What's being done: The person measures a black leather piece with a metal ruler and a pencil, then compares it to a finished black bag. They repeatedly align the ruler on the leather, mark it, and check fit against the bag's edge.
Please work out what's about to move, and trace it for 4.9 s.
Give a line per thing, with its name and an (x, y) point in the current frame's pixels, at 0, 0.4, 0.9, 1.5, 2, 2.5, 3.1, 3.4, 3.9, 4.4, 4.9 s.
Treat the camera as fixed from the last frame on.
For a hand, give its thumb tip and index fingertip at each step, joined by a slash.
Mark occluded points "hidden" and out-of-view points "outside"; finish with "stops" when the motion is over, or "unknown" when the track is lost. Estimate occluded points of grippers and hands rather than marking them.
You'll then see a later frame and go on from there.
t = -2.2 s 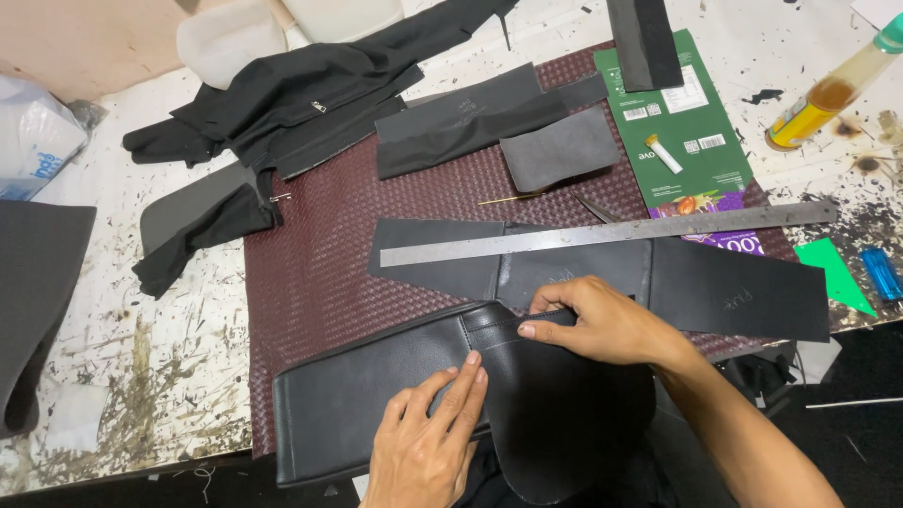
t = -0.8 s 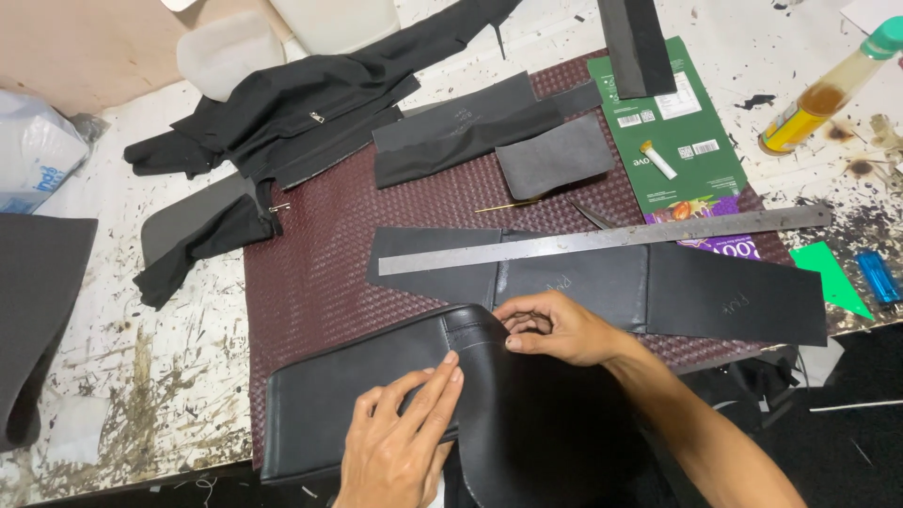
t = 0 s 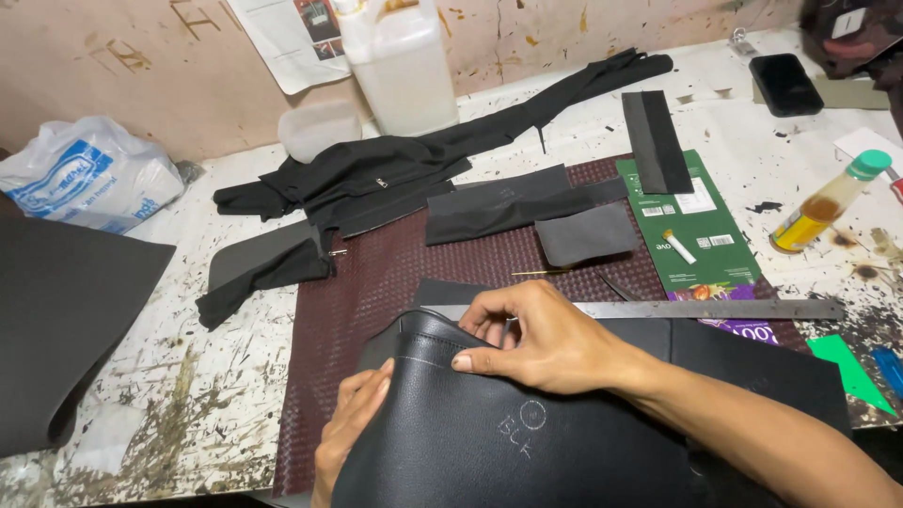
black leather bag: (384, 350) (371, 335) (344, 346) (356, 359) (384, 369) (398, 374) (406, 377) (403, 372) (409, 380) (409, 383) (414, 386)
rounded black leather flap marked BLK: (515, 430) (472, 429) (451, 436) (440, 451) (421, 455) (417, 466) (442, 470) (453, 456) (453, 467) (449, 472) (441, 470)
left hand: (381, 425)/(388, 386) (349, 428)/(348, 394) (331, 410)/(299, 331) (340, 385)/(333, 336) (335, 393)/(331, 340) (335, 396)/(335, 345) (342, 409)/(338, 351) (340, 406)/(335, 350) (345, 412)/(337, 355) (345, 422)/(337, 361) (354, 426)/(343, 369)
right hand: (453, 365)/(462, 350) (393, 368)/(413, 352) (366, 380)/(393, 358) (401, 397)/(403, 364) (495, 426)/(505, 389) (507, 437)/(538, 434) (618, 419)/(586, 444) (641, 421)/(584, 440) (577, 488)/(557, 449) (598, 480)/(579, 425) (510, 444)/(512, 458)

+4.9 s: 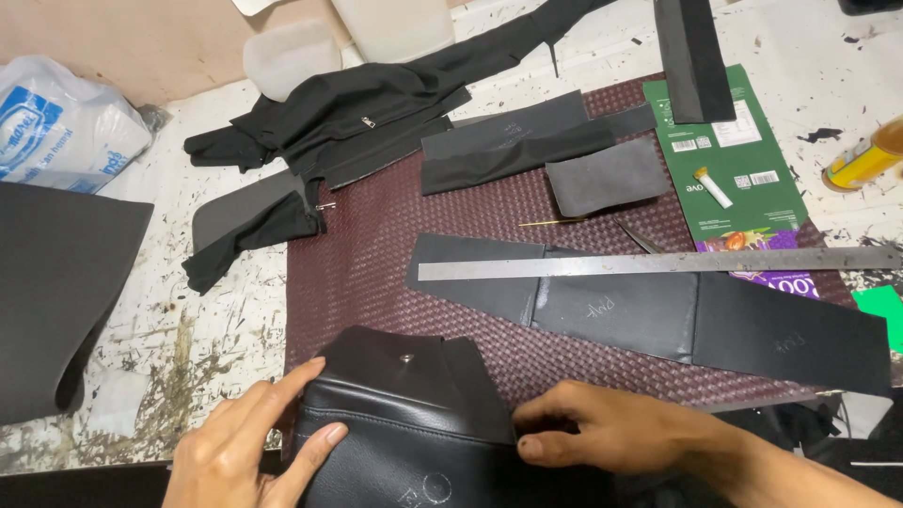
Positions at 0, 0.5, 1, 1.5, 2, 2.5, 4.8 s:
black leather bag: (405, 378) (410, 382) (412, 379) (378, 394) (376, 395) (377, 396) (256, 385)
rounded black leather flap marked BLK: (437, 473) (443, 475) (451, 471) (420, 495) (421, 499) (421, 499) (763, 334)
left hand: (340, 426)/(322, 363) (346, 433)/(331, 365) (346, 436)/(329, 372) (299, 460)/(283, 391) (299, 462)/(283, 394) (299, 460)/(282, 391) (194, 381)/(193, 338)
right hand: (515, 447)/(518, 450) (496, 470)/(512, 446) (502, 453)/(506, 426) (477, 486)/(502, 464) (489, 479)/(488, 478) (485, 475)/(490, 474) outside

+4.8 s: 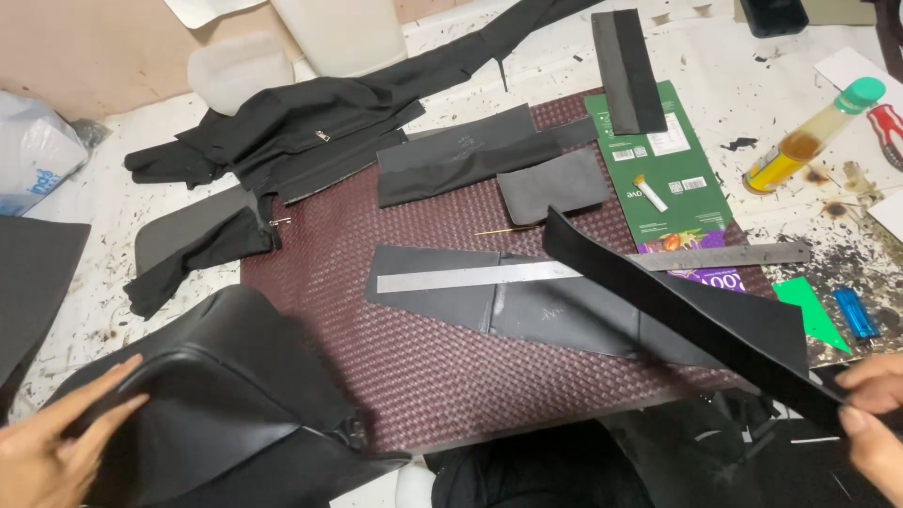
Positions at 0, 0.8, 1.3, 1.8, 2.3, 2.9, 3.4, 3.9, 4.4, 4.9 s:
black leather bag: (212, 409) (238, 375) stops
rounded black leather flap marked BLK: (705, 325) (519, 348) (467, 311) (462, 311) (460, 308) (455, 302) (452, 299) (456, 305) (466, 324) (513, 111)
left hand: (138, 407)/(135, 362) (408, 345)/(406, 307) (378, 295)/(356, 282) (379, 286)/(356, 276) (381, 285)/(359, 277) (381, 281)/(360, 277) (382, 280)/(362, 277) (382, 280)/(363, 277) (377, 283)/(365, 280) (365, 289)/(361, 282)
right hand: (854, 414)/(850, 393) (578, 316)/(585, 324) (500, 262)/(509, 266) (498, 267)/(504, 268) (501, 268)/(507, 269) (506, 265)/(503, 268) (504, 266)/(504, 267) (503, 267)/(505, 267) (506, 286)/(512, 272) (617, 161)/(629, 140)

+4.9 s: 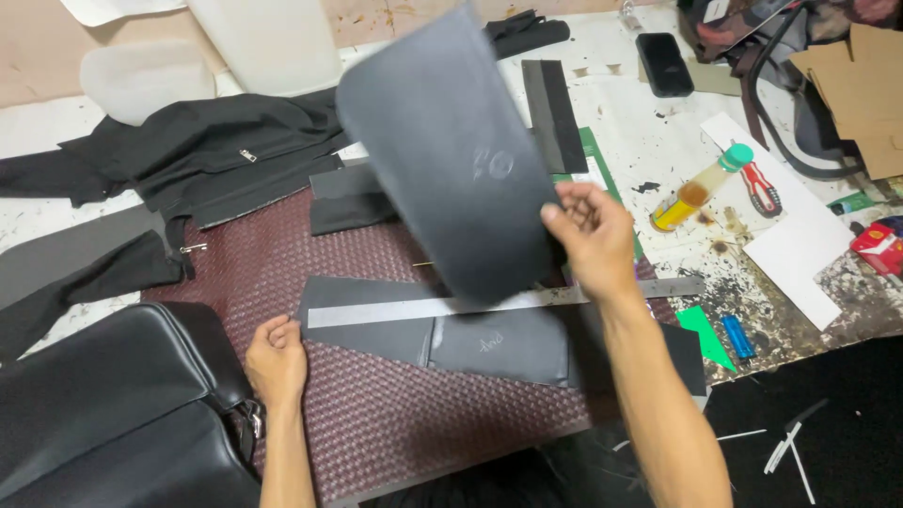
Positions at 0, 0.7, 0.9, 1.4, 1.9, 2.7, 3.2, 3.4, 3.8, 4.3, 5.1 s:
rounded black leather flap marked BLK: (449, 158) (501, 172) stops
metal ruler: (515, 299) (501, 306) (502, 309) (516, 324) (513, 373) stops
long three-panel black leather strip: (501, 343) (501, 343) (501, 343) (505, 366) (502, 402) (502, 400) (497, 393) stops
left hand: (290, 328)/(286, 320) (308, 332)/(283, 319) (309, 333)/(288, 318) (320, 335)/(309, 331) (315, 428)/(299, 421) (341, 420)/(311, 402) (339, 420)/(310, 402) (338, 420)/(310, 402) (338, 418)/(310, 400) (337, 417)/(311, 400) (342, 418)/(333, 408)
right hand: (543, 212)/(553, 193) (505, 321)/(495, 302) (507, 322)/(497, 307) (519, 336)/(511, 324) (517, 385)/(504, 374) stops

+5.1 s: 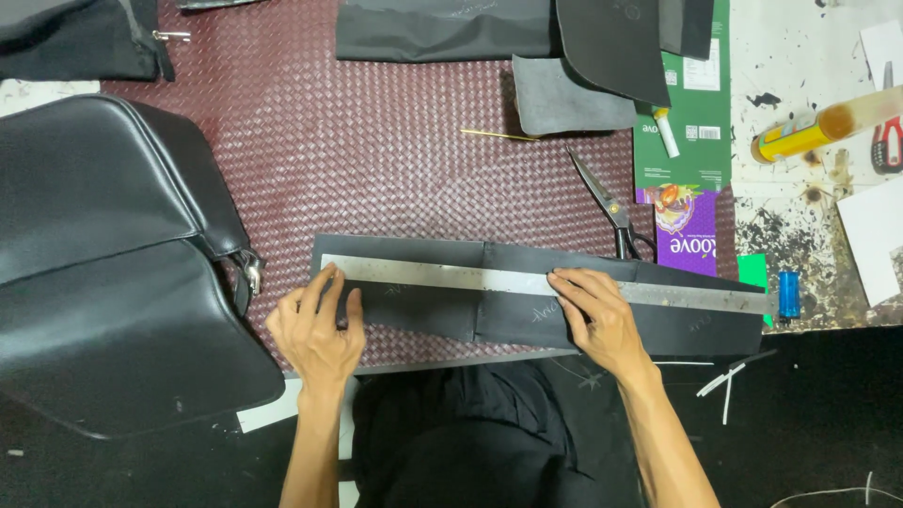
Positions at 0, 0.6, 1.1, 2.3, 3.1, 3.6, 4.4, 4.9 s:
metal ruler: (546, 285) (545, 282) (524, 283) (497, 292) (509, 289) (522, 321) (530, 342) (529, 339)
thin gold marking pencil: (499, 134) (499, 134) (484, 139) (299, 227) (528, 274) (544, 323) (552, 352) (548, 351)
left hand: (356, 287)/(346, 275) (380, 298)/(354, 272) (381, 302)/(353, 273) (364, 306)/(346, 283) (366, 308)/(341, 279) (360, 331)/(333, 310) (371, 345)/(360, 320) (370, 346)/(357, 319)
right hand: (558, 295)/(547, 281) (524, 190)/(504, 159) (503, 148)/(500, 145) (294, 239)/(299, 241) (533, 295)/(524, 269) (540, 328)/(525, 311) (545, 357)/(529, 333) (545, 355)/(528, 331)

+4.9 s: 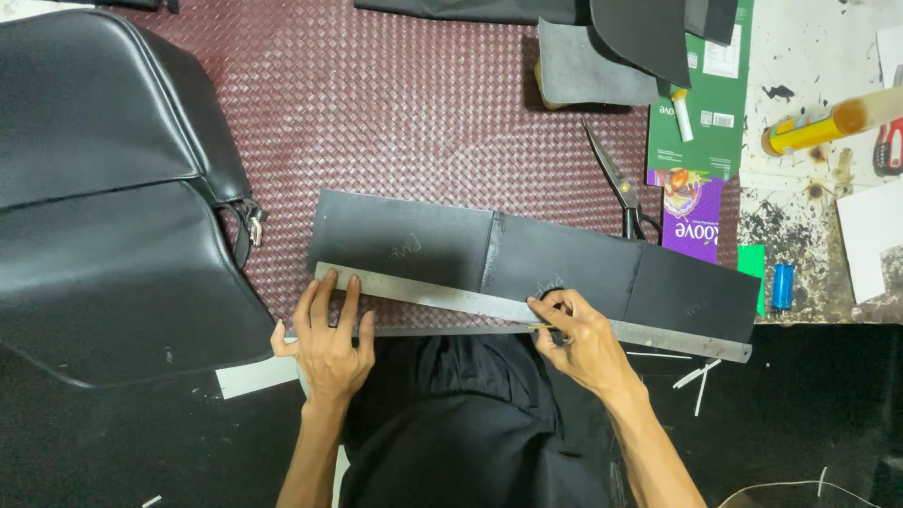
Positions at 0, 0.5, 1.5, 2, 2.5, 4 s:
metal ruler: (531, 312) (529, 312) (528, 313) (534, 322) (527, 322) (507, 317)
thin gold marking pencil: (547, 326) (546, 325) (548, 327) (453, 267) (324, 232) (525, 293)
right hand: (543, 330)/(528, 305) (543, 329)/(528, 304) (542, 327)/(529, 305) (463, 248)/(436, 258) (305, 250)/(305, 246) (508, 324)/(520, 289)

